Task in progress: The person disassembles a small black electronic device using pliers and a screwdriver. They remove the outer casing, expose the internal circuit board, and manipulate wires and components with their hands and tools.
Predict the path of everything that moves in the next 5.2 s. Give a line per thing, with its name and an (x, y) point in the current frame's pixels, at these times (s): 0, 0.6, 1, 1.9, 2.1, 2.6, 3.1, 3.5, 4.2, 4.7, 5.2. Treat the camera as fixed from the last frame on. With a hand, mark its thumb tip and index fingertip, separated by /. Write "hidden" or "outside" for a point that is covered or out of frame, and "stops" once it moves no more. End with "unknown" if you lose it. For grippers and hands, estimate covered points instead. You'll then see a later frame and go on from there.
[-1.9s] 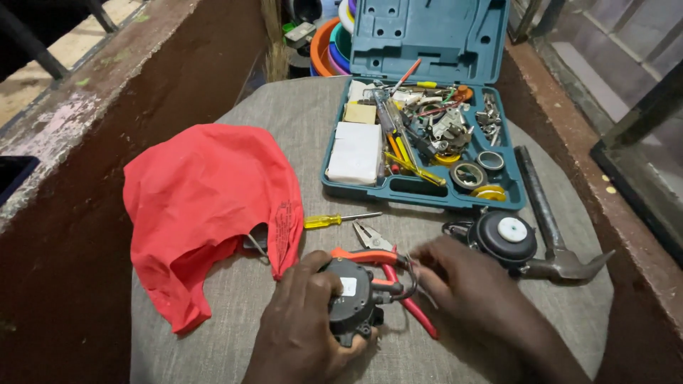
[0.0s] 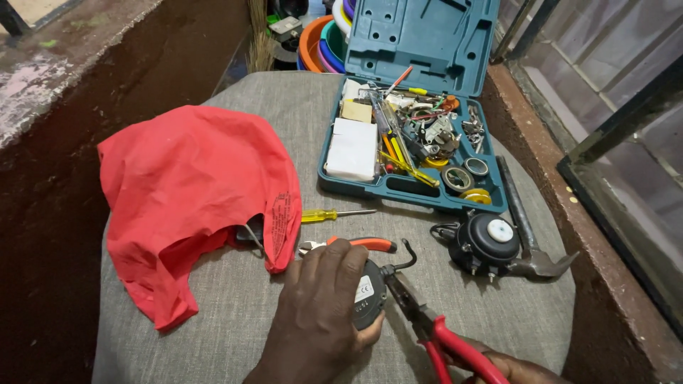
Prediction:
red-handled pliers: hidden (432, 330) (433, 337) (435, 333) (435, 332) (427, 337) (437, 293) (438, 288) (409, 258) stops
round black device cover: (357, 292) (359, 294) (361, 296) (380, 312) (383, 312) (365, 302) (341, 296) (363, 308) (361, 316) stops
black device body with green circuit board: (368, 309) (371, 312) (372, 314) (386, 329) (388, 329) (380, 328) (372, 327) (393, 324) (389, 332) (393, 330) (398, 334)
small black cable nut: hidden (388, 275) (390, 277) hidden hidden (393, 284) (383, 281) (413, 285) hidden hidden hidden
left hand: (383, 314)/(365, 254) (384, 313)/(364, 256) (384, 320)/(366, 254) (384, 342)/(392, 272) (384, 336)/(393, 272) (391, 327)/(373, 265) (369, 319)/(354, 266) (389, 327)/(364, 264) (392, 338)/(367, 273) (394, 336)/(369, 275) (394, 346)/(370, 275)

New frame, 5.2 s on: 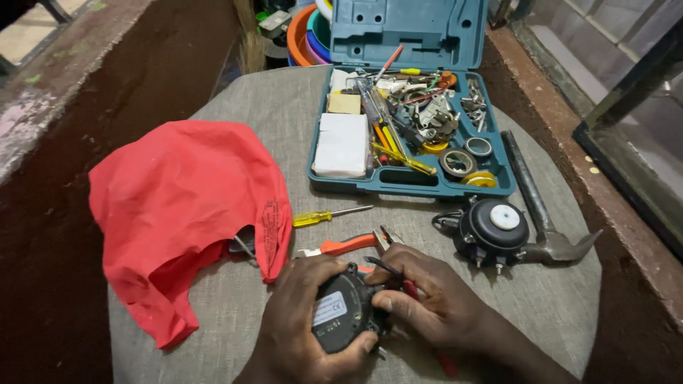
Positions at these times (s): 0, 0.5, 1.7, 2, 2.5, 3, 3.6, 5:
black device body with green circuit board: (372, 322) (370, 319) (373, 316) (371, 314) (369, 311) (371, 305) (376, 310) (380, 324)
small black cable nut: hidden hidden hidden (388, 280) (393, 277) (396, 272) (399, 267) (389, 291)
left hand: (370, 335)/(342, 267) (369, 331)/(337, 265) (368, 327)/(335, 260) (369, 326)/(335, 262) (366, 322)/(333, 260) (372, 318)/(337, 258) (373, 321)/(339, 259) (375, 341)/(359, 272)
right hand: (379, 297)/(370, 285) (375, 293)/(370, 282) (367, 293)/(376, 283) (393, 287)/(377, 262) (399, 264)/(392, 264) (384, 268)/(382, 272) (404, 240)/(398, 230) (396, 298)/(400, 301)

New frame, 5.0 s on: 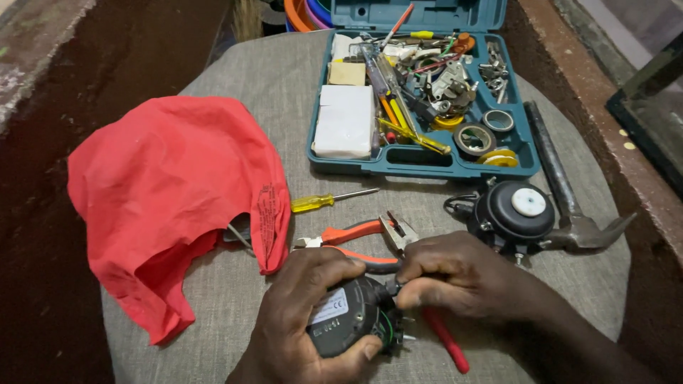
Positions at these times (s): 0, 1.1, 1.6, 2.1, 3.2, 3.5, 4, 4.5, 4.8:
round black device cover: (338, 314) (342, 313) (336, 306) (340, 307) (315, 304) (316, 296) (298, 281) (300, 286) (266, 264)
black device body with green circuit board: (382, 326) (384, 317) (377, 315) (379, 316) (360, 319) (360, 322) (346, 318) (350, 341) (346, 350)
thin green gasket ring: hidden hidden (377, 316) hidden (357, 320) (358, 323) (346, 318) (350, 346) (348, 355)
small black cable nut: (393, 287) hidden (405, 269) hidden (452, 245) (412, 237) hidden hidden hidden
left hand: (377, 344)/(360, 268) (380, 331)/(357, 260) (372, 323)/(349, 254) (378, 332)/(361, 262) (353, 328)/(334, 257) (345, 319)/(325, 247) (274, 270)/(300, 226) (272, 282)/(300, 237) (205, 250)/(247, 219)
right hand: (400, 296)/(406, 298) (402, 262)/(422, 286) (427, 243)/(421, 277) (410, 272)/(412, 291) (443, 260)/(440, 249) (421, 247)/(406, 235) (372, 270)/(361, 257) (313, 281)/(329, 285) (310, 299)/(323, 299)

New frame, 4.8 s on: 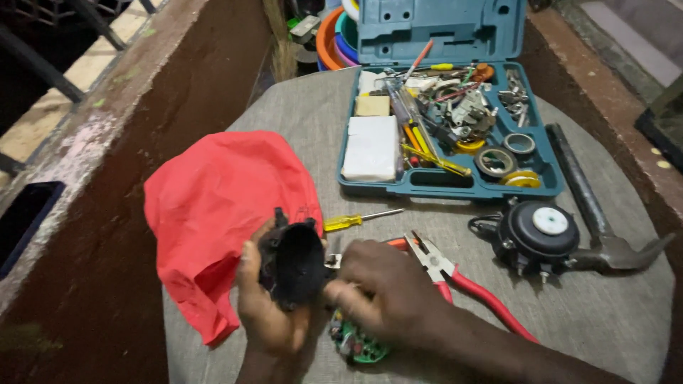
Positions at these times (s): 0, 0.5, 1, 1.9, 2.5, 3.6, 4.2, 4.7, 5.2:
round black device cover: (293, 265) (301, 265) (349, 247) (304, 153) stops
left hand: (244, 250)/(279, 225) (249, 243)/(322, 232) (306, 214)/(342, 207) (327, 241)/(336, 230) (323, 243)/(338, 234) (234, 240)/(246, 226) (290, 248)/(308, 237) (374, 287)/(376, 286) (361, 276)/(358, 267)
right hand: (330, 293)/(342, 295) (364, 258)/(380, 269) (347, 297)/(360, 238) (299, 170)/(310, 113) (447, 131)/(435, 114) (431, 179)/(422, 163) (419, 188)/(407, 176) (391, 257)/(388, 266) (379, 338)/(377, 303)

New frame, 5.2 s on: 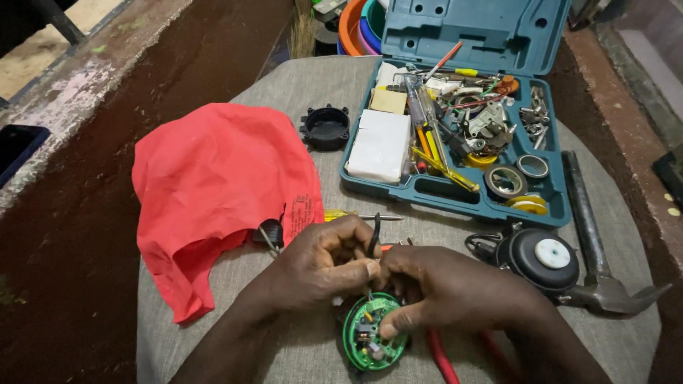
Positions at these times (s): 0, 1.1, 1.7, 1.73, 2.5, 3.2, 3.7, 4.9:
black device body with green circuit board: (375, 332) (353, 307) (345, 301) (346, 301) (344, 301) (335, 297) (334, 298) (345, 312)
thin green gasket ring: (375, 332) (355, 307) (345, 302) (346, 302) (344, 302) (335, 298) (333, 299) (343, 313)
left hand: (378, 269)/(375, 259) (369, 353)/(348, 265) (364, 348)/(348, 261) (365, 349)/(350, 260) (365, 349)/(347, 260) (353, 346)/(334, 255) (353, 344)/(335, 254) (366, 361)/(339, 261)
right hand: (385, 334)/(386, 298) (392, 251)/(392, 260) (390, 264)/(383, 257) (391, 265)/(383, 256) (386, 268)/(380, 258) (387, 269)/(382, 257) (387, 269)/(382, 259) (380, 295)/(379, 283)

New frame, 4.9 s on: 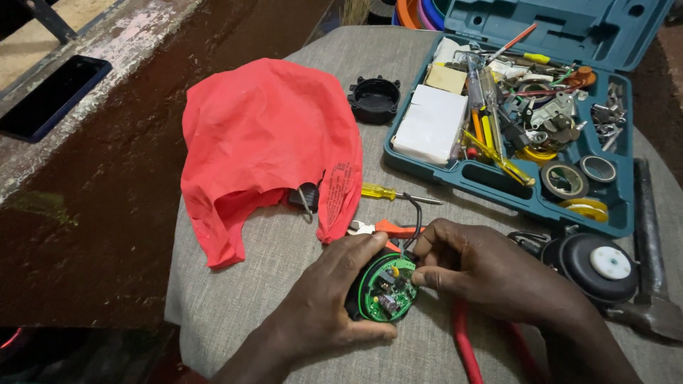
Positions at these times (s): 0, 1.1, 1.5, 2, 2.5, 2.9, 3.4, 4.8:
black device body with green circuit board: (385, 287) (369, 268) (365, 262) (385, 294) (368, 299) (364, 319) (366, 313) (377, 287)
thin green gasket ring: (386, 287) (369, 270) (364, 263) (448, 234) (471, 201) (453, 253) (482, 147) (442, 150)
left hand: (394, 339)/(383, 236) (378, 281)/(359, 241) (380, 288)/(359, 240) (390, 337)/(383, 236) (367, 323)/(366, 262) (359, 330)/(393, 297) (357, 332)/(380, 263) (361, 268)/(385, 239)
right hand: (417, 278)/(417, 266) (405, 300)/(411, 274) (382, 298)/(387, 295) (463, 185)/(457, 195) (511, 166)/(508, 171) (458, 186)/(461, 189) (486, 167)/(489, 171) (437, 204)/(431, 198)

